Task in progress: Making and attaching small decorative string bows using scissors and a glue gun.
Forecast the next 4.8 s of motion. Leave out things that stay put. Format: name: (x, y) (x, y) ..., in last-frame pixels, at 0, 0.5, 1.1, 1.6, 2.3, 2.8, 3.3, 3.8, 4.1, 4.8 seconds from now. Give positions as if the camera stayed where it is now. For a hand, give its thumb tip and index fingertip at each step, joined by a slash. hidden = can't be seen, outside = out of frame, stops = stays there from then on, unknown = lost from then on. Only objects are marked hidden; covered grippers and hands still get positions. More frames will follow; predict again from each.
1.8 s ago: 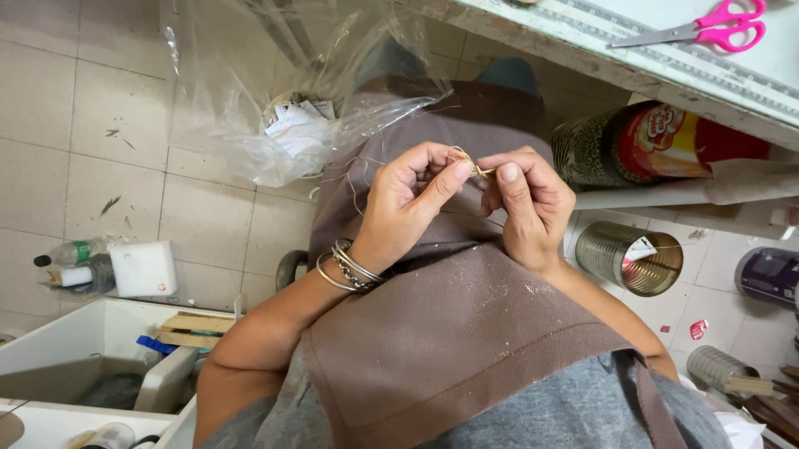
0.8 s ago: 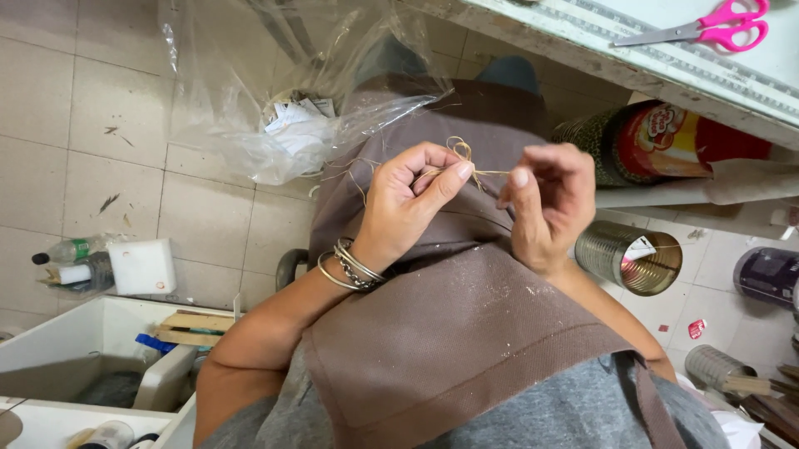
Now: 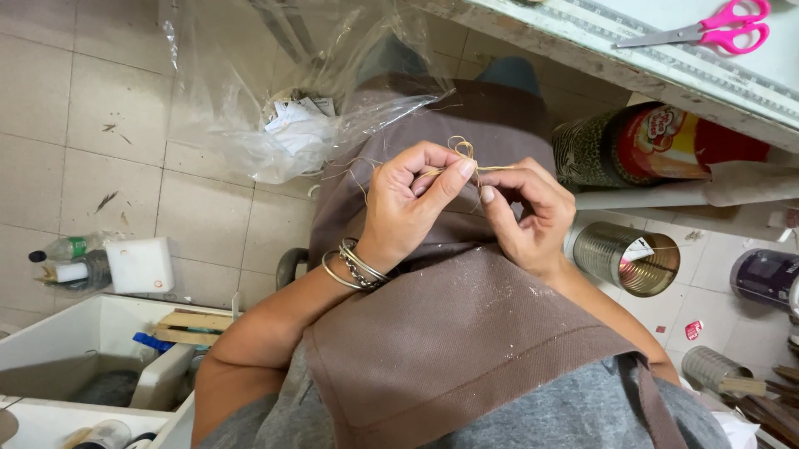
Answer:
right hand: (482, 186)/(478, 181) (483, 185)/(484, 188) (492, 179)/(483, 184) (478, 178)/(480, 176) (497, 182)/(489, 181) (485, 185)/(484, 184) (504, 177)/(503, 165) (504, 181)/(498, 182) (515, 173)/(506, 176) (473, 184)/(480, 177)

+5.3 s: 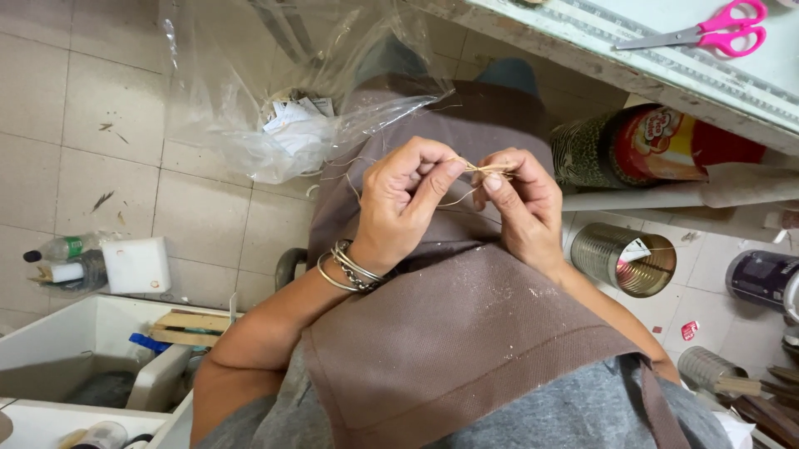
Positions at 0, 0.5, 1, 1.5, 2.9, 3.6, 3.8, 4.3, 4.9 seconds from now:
tan twine string: (474, 168) (475, 165) (483, 162) (478, 164) (419, 105) (422, 91) (430, 102) (476, 141) (501, 120)
left hand: (460, 160)/(461, 168) (460, 158)/(461, 166) (476, 169)/(476, 168) (474, 167)/(476, 154) (385, 87)/(391, 78) (346, 83)/(368, 75) (359, 88)/(386, 83) (447, 122)/(461, 117) (389, 120)/(396, 118)
right hand: (490, 177)/(484, 177) (513, 187)/(490, 143) (498, 167)/(493, 164) (498, 168)/(481, 157) (521, 161)/(496, 174) (756, 129)/(759, 131) (750, 166)/(758, 185) (469, 164)/(477, 143) (625, 120)/(606, 122)

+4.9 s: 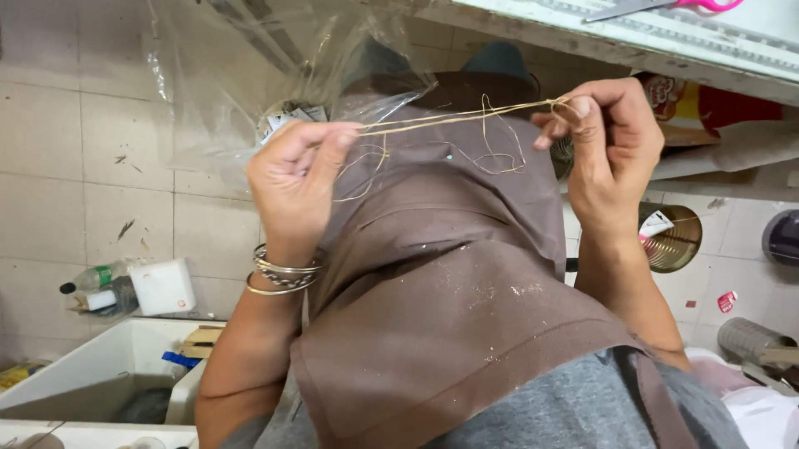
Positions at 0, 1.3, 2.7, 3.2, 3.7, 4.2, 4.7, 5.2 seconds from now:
tan twine string: (456, 117) (436, 122) (443, 135) (433, 133) (442, 136) (440, 155) (437, 147) (402, 114)
left hand: (344, 131)/(352, 128) (378, 117)/(399, 126) (415, 134)/(428, 142) (402, 135)/(419, 138) (419, 142)/(425, 148) (416, 148)/(418, 162) (401, 138)/(408, 149) (346, 118)/(360, 127)
right hand: (580, 101)/(566, 105) (433, 174)/(437, 164) (463, 116)/(431, 113) (425, 146)/(418, 126) (459, 120)/(462, 119) (490, 102)/(489, 110) (484, 116)/(467, 120) (636, 71)/(630, 78)

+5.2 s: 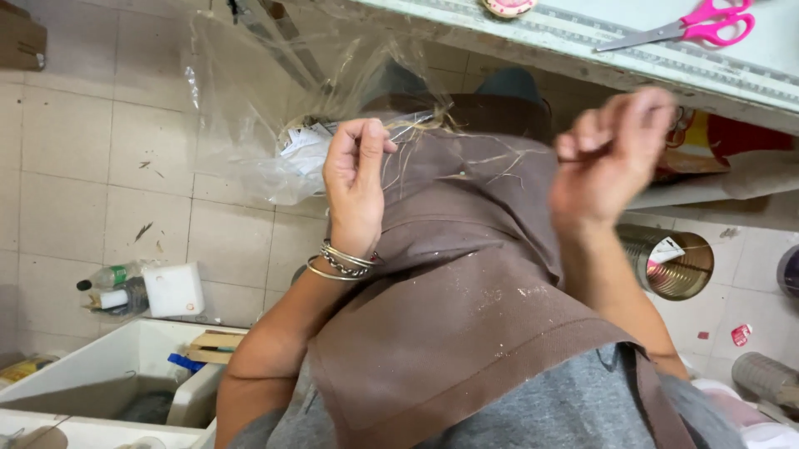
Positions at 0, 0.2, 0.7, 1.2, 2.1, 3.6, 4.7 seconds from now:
tan twine string: (424, 127) (394, 116) (453, 161) (456, 173) (460, 169) (436, 157) (467, 156)
left hand: (373, 129)/(385, 137) (364, 124)/(376, 132) (424, 162)/(427, 172) (418, 184)/(414, 197) (460, 174)/(469, 157) (402, 125)/(417, 124) (451, 163)/(458, 159)
right hand: (645, 95)/(640, 102) (633, 90)/(634, 96) (522, 113)/(518, 123) (558, 121)/(553, 130) (517, 163)/(505, 164) (471, 171)/(478, 165) (493, 133)/(506, 138)

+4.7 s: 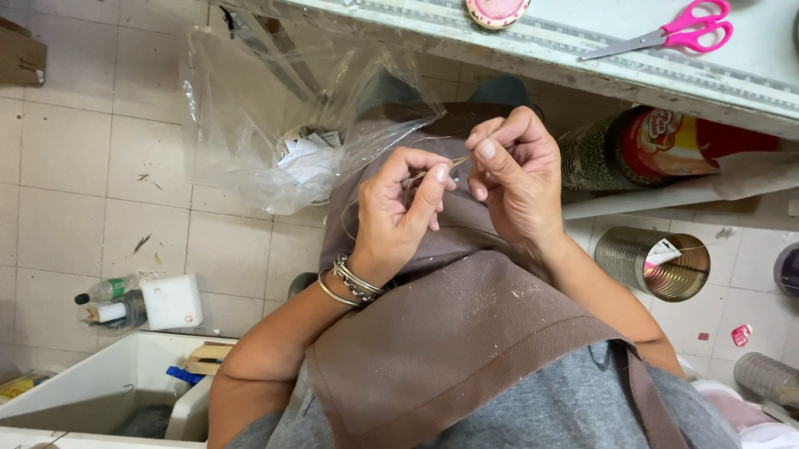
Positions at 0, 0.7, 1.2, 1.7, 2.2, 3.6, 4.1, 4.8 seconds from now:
tan twine string: (457, 162) (467, 159) (467, 160) (467, 159) (467, 159) (463, 187) (453, 175) (456, 184)
left hand: (441, 169)/(448, 165) (454, 168)/(458, 169) (459, 167)/(461, 172) (459, 166)/(463, 169) (459, 165)/(463, 169) (438, 208)/(465, 207) (434, 189)/(452, 150) (453, 213)/(468, 151)
right hand: (481, 139)/(495, 144) (490, 147)/(507, 117) (479, 152)/(512, 118) (479, 152)/(517, 118) (483, 147)/(522, 121) (473, 171)/(461, 168) (487, 222)/(478, 212) (467, 175)/(460, 171)

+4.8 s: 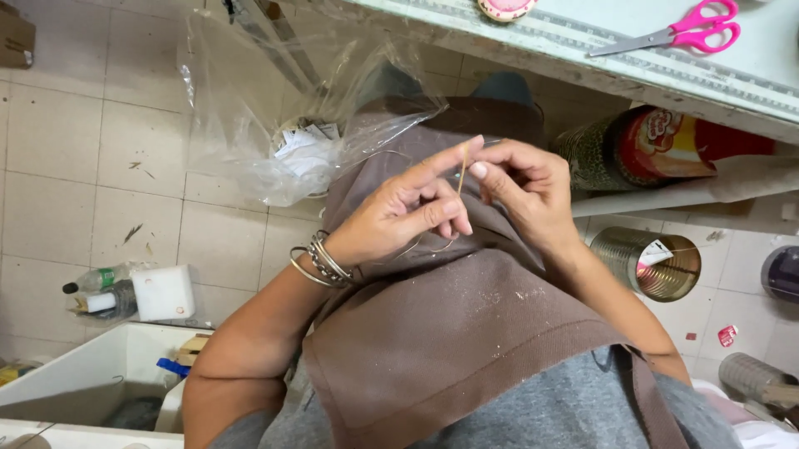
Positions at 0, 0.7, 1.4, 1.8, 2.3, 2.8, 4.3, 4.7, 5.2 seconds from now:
tan twine string: (461, 177) (465, 172) (472, 156) (475, 181) (472, 161) (477, 167) (469, 169) (470, 179) (487, 177)
left hand: (458, 206)/(475, 144) (455, 198)/(475, 147) (444, 189)/(462, 177) (482, 159)/(487, 163) (465, 177)/(468, 170) (473, 160)/(473, 174) (474, 163)/(469, 188) (472, 165)/(473, 185) (471, 177)/(477, 187)
right hand: (472, 168)/(465, 163) (461, 178)/(464, 188) (472, 159)/(476, 167) (475, 196)/(470, 196) (480, 167)/(485, 164) (484, 168)/(488, 166) (481, 188)/(478, 190) (478, 182)/(479, 186) (509, 179)/(511, 179)

